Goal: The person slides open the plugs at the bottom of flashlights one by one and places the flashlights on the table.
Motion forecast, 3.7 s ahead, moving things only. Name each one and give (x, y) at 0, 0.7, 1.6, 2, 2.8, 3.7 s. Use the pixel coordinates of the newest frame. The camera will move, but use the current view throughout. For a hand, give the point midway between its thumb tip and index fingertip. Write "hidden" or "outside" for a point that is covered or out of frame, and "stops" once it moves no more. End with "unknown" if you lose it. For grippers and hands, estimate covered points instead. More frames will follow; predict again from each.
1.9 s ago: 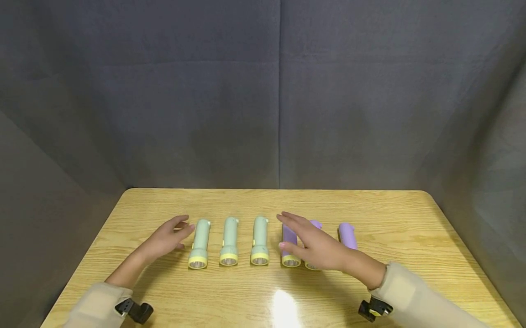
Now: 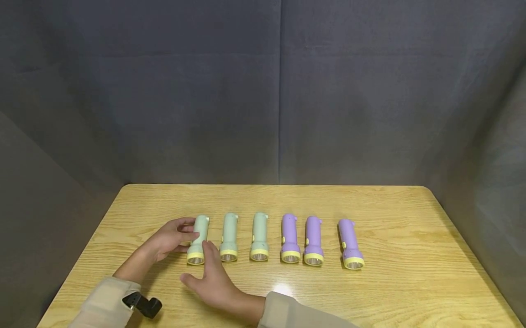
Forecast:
mint green flashlight: (198, 241) (197, 240) (197, 238) (196, 239) (194, 232) (219, 219)
left hand: (205, 224) (204, 224) (203, 223) (202, 223) (199, 216) (222, 203)
right hand: (199, 250) (199, 245) (200, 240) (199, 240) (197, 233) (223, 221)

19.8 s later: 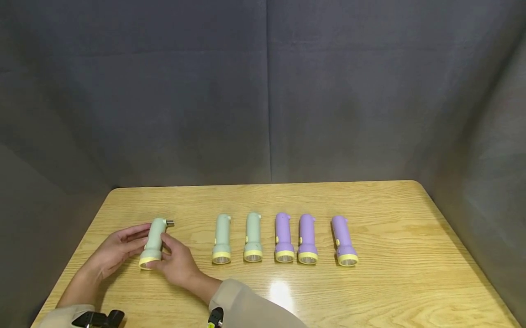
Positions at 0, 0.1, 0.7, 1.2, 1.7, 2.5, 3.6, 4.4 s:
left hand: (159, 227) (159, 227) (159, 225) (157, 226) (153, 221) (168, 213) (209, 217) (221, 219)
right hand: (158, 242) (157, 243) (159, 241) (158, 242) (162, 236) (172, 248) (219, 240) (224, 240)

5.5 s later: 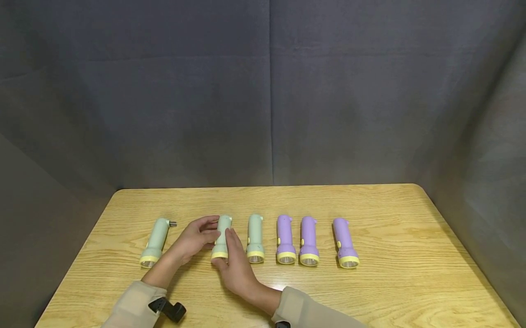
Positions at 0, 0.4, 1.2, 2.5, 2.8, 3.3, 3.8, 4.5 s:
mint green flashlight: (222, 239) (220, 238) (219, 235) (244, 228) (253, 227) (270, 226) (273, 225) (273, 222)
left hand: (224, 221) (221, 221) (218, 215) (243, 208) (251, 208) (266, 208) (270, 207) (270, 204)
right hand: (225, 237) (221, 237) (219, 235) (246, 231) (254, 231) (270, 230) (273, 228) (279, 219)

